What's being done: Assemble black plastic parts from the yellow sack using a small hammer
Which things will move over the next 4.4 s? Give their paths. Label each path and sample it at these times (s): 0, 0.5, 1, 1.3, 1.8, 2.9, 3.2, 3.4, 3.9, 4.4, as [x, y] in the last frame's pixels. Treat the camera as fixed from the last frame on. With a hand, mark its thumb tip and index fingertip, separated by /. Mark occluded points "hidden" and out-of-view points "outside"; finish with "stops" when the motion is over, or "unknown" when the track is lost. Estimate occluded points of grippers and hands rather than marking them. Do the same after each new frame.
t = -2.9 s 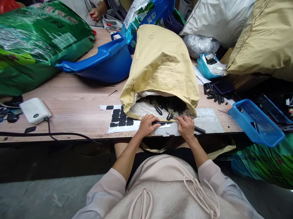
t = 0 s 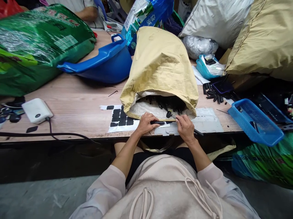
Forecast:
small hammer: [185, 124] [177, 128] [178, 128] [181, 129] [185, 125] stops
right hand: [176, 119]/[174, 116] [170, 124]/[164, 119] [171, 125]/[165, 120] [173, 124]/[168, 120] [177, 121]/[175, 118] stops

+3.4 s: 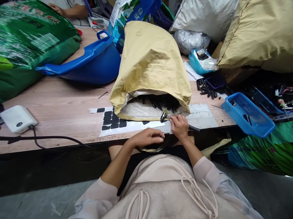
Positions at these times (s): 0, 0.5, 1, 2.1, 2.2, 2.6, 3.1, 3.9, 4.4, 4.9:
small hammer: [180, 123] [179, 123] [180, 122] [170, 128] [170, 129] [173, 130] [180, 123] stops
black plastic part: hidden hidden [150, 120] [150, 122] [150, 122] [151, 122] [152, 123] [158, 148] hidden hidden
left hand: [162, 140]/[163, 138] [154, 109]/[156, 106] [151, 122]/[150, 119] [153, 124]/[153, 121] [153, 124]/[153, 121] [153, 124]/[153, 121] [152, 125]/[151, 122] [157, 151]/[156, 148] [165, 137]/[165, 138] [154, 112]/[150, 112]
right hand: [171, 119]/[169, 116] [171, 119]/[169, 116] [171, 119]/[170, 116] [162, 125]/[156, 121] [162, 125]/[156, 121] [165, 125]/[160, 121] [171, 118]/[169, 116] stops

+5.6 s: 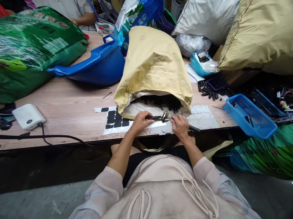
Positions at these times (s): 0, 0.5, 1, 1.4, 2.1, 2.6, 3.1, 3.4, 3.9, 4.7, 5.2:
small hammer: [180, 123] [176, 123] [173, 124] [176, 125] [181, 121] [181, 121] [181, 121] [181, 121] [181, 121] [181, 121] [173, 126]
black plastic part: [154, 117] [154, 118] [153, 118] [154, 118] [153, 118] [162, 148] hidden hidden hidden hidden hidden
left hand: [153, 121]/[152, 118] [155, 120]/[154, 117] [154, 120]/[154, 118] [154, 120]/[154, 118] [154, 120]/[154, 119] [160, 147]/[161, 146] [163, 137]/[162, 135] [162, 151]/[163, 148] [156, 100]/[152, 103] [157, 124]/[154, 122] [156, 124]/[154, 122]
right hand: [172, 119]/[171, 115] [168, 118]/[164, 113] [164, 119]/[159, 116] [168, 119]/[163, 115] [173, 117]/[171, 114] [173, 117]/[170, 114] [172, 117]/[170, 114] [172, 117]/[171, 114] [172, 117]/[171, 114] [173, 117]/[171, 113] [165, 121]/[161, 117]

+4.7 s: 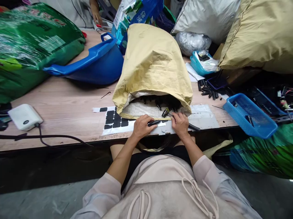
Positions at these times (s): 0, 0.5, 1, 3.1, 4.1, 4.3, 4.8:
small hammer: [181, 120] [173, 126] [175, 127] [179, 121] [180, 121] [180, 121] [177, 121]
black plastic part: hidden hidden hidden hidden [153, 104] [151, 115] [152, 118]
left hand: [156, 125]/[154, 122] [155, 124]/[154, 122] [155, 124]/[154, 122] [166, 138]/[165, 138] [154, 108]/[152, 108] [152, 117]/[151, 114] [153, 119]/[153, 116]
right hand: [172, 117]/[171, 112] [164, 121]/[160, 117] [166, 123]/[161, 117] [171, 117]/[169, 114] [171, 117]/[169, 115] [171, 117]/[169, 115] [168, 116]/[165, 112]

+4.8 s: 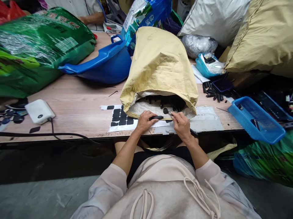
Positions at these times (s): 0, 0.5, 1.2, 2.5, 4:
small hammer: [181, 122] [174, 125] [184, 121] [183, 121] [176, 123]
left hand: [157, 119]/[157, 116] [157, 119]/[157, 117] [156, 120]/[156, 117] [167, 149]/[167, 146] [156, 118]/[156, 115]
right hand: [173, 117]/[170, 112] [165, 120]/[161, 116] [175, 116]/[173, 113] [174, 117]/[173, 114] [168, 116]/[163, 112]

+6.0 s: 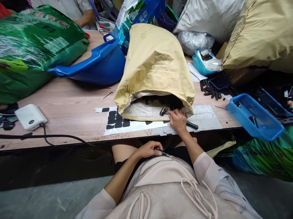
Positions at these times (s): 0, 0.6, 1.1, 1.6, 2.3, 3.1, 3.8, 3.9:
small hammer: [179, 119] [178, 119] [179, 119] [179, 119] [179, 120] [174, 124] [181, 121] [181, 121]
left hand: [162, 155]/[161, 153] [164, 133]/[164, 133] [161, 125]/[161, 127] [146, 105]/[144, 105] [155, 119]/[155, 116] stops
right hand: [169, 115]/[168, 112] [169, 115]/[168, 112] [170, 115]/[168, 112] [170, 115]/[168, 112] [170, 114]/[168, 111] [165, 118]/[160, 114] [174, 119]/[172, 114] [176, 130]/[173, 126]

